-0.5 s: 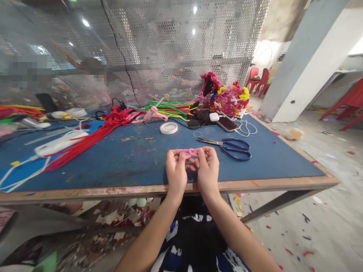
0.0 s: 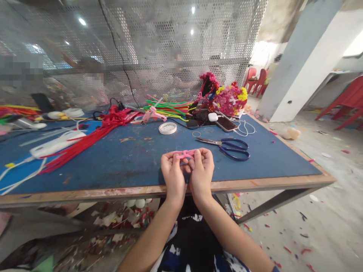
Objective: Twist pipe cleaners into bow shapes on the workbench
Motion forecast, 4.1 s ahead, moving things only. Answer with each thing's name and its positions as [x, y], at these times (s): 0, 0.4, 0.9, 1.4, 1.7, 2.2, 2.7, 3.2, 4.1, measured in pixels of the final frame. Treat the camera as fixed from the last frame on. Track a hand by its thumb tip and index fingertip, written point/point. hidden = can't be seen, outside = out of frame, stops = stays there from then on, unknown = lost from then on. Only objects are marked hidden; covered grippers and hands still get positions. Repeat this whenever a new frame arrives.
pink pipe cleaner: [185, 154] [186, 152] [181, 156] [186, 156] [183, 156] [177, 155] [177, 155] [178, 155] [184, 163]
left hand: [180, 152]/[177, 153] [183, 152]/[184, 153] [183, 155]/[180, 149] [181, 155]/[180, 154] [189, 158]/[187, 157] [183, 157]/[181, 158] [177, 152]/[179, 158] [181, 157]/[181, 157] [182, 160]/[182, 167]
right hand: [197, 149]/[197, 153] [198, 148]/[197, 151] [186, 160]/[182, 160] [187, 153]/[185, 155] [188, 155]/[183, 154] [190, 155]/[187, 154] [187, 158]/[187, 156] [187, 160]/[187, 155] [186, 158]/[181, 163]

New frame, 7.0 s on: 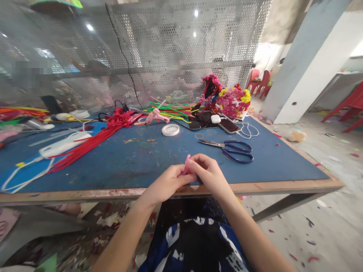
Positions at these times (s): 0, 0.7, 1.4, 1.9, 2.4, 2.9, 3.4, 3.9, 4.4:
pink pipe cleaner: [188, 164] [190, 170] [192, 170] [186, 157] [188, 159] [192, 158] [190, 158] [188, 159] [191, 164]
left hand: [197, 175]/[200, 176] [204, 181]/[197, 185] [207, 184]/[197, 186] [185, 152]/[196, 163] [185, 155]/[188, 157] [188, 155]/[189, 155] [190, 157]/[190, 153] [192, 158]/[193, 155] [191, 160]/[192, 160]
right hand: [188, 160]/[189, 167] [187, 160]/[189, 169] [192, 158]/[191, 164] [193, 160]/[194, 160] [197, 154]/[197, 161] [199, 153]/[198, 158] [194, 158]/[200, 155] [194, 161]/[203, 156] [194, 161]/[193, 163]

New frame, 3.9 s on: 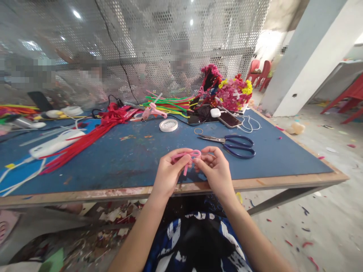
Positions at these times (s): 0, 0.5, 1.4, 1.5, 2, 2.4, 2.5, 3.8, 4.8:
left hand: [192, 155]/[193, 151] [191, 157]/[191, 157] [190, 155]/[190, 156] [191, 155]/[191, 156] [190, 154]/[191, 156] [190, 156]/[190, 151] [191, 157]/[192, 151] [194, 160]/[195, 157] [192, 159]/[189, 158]
right hand: [194, 158]/[203, 153] [194, 158]/[193, 161] [200, 153]/[200, 162] [202, 153]/[201, 161] [200, 152]/[198, 155] [194, 154]/[192, 157] [194, 154]/[192, 158] [196, 160]/[195, 164] [190, 173]/[195, 177]

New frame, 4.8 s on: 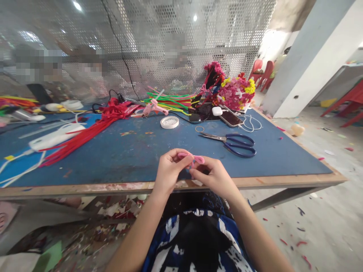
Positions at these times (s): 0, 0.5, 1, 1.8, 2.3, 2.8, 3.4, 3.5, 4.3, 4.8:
pink pipe cleaner: [193, 159] [196, 164] [196, 160] [195, 148] [192, 148] [196, 155] [194, 155] [194, 159] [194, 164] [196, 170]
left hand: [194, 156]/[190, 155] [196, 161]/[191, 156] [195, 153]/[192, 159] [192, 138]/[185, 159] [187, 143]/[191, 162] [192, 148]/[198, 162] [192, 148]/[185, 166] [192, 150]/[184, 168] [185, 153]/[182, 171] [193, 158]/[189, 174]
right hand: [191, 170]/[196, 174] [196, 162]/[198, 170] [199, 156]/[201, 166] [198, 139]/[207, 155] [197, 160]/[193, 157] [193, 172]/[187, 175] [197, 151]/[207, 167] [197, 154]/[208, 171] [201, 156]/[207, 163] [198, 162]/[207, 181]

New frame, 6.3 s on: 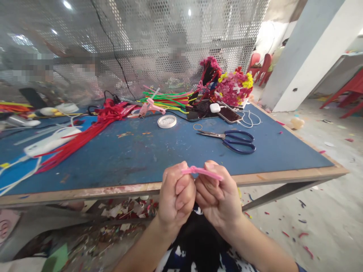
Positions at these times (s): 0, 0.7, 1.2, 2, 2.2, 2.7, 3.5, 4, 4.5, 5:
pink pipe cleaner: [197, 171] [188, 157] [194, 165] [192, 165] [192, 165] [188, 162] [188, 161] [195, 154] [196, 158] [184, 161]
left hand: [188, 164]/[173, 191] [186, 157]/[183, 154] [193, 162]/[191, 168] [182, 156]/[182, 160] [180, 156]/[180, 161] [186, 161]/[187, 163] [182, 162]/[179, 164] [196, 176]/[199, 180] [193, 180]/[193, 187] [176, 154]/[179, 157]
right hand: [207, 163]/[218, 187] [193, 169]/[195, 184] [191, 169]/[189, 172] [193, 164]/[194, 176] [192, 162]/[195, 176] [189, 161]/[191, 174] [190, 159]/[191, 172] [194, 154]/[192, 163] [196, 153]/[194, 165] [196, 154]/[194, 167]

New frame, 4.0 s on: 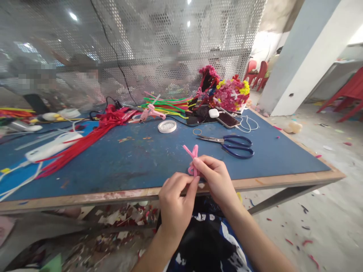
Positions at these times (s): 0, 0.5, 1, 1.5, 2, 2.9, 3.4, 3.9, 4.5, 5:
pink pipe cleaner: [194, 159] [196, 163] [184, 166] [185, 167] [188, 171] [184, 171] [186, 162] [187, 165] [183, 161] [191, 168]
left hand: [196, 181]/[199, 185] [192, 185]/[193, 192] [176, 159]/[179, 162] [177, 161]/[178, 165] [191, 171]/[179, 163] [194, 172]/[191, 165] [190, 164]/[187, 157] [189, 163]/[188, 159] [186, 157]/[180, 154] [196, 168]/[182, 153]
right hand: [194, 159]/[191, 168] [195, 158]/[194, 170] [195, 159]/[193, 172] [193, 170]/[192, 170] [198, 168]/[197, 163] [194, 163]/[194, 165] [191, 166]/[190, 162] [194, 174]/[193, 176] [195, 178]/[188, 180] [203, 171]/[193, 167]

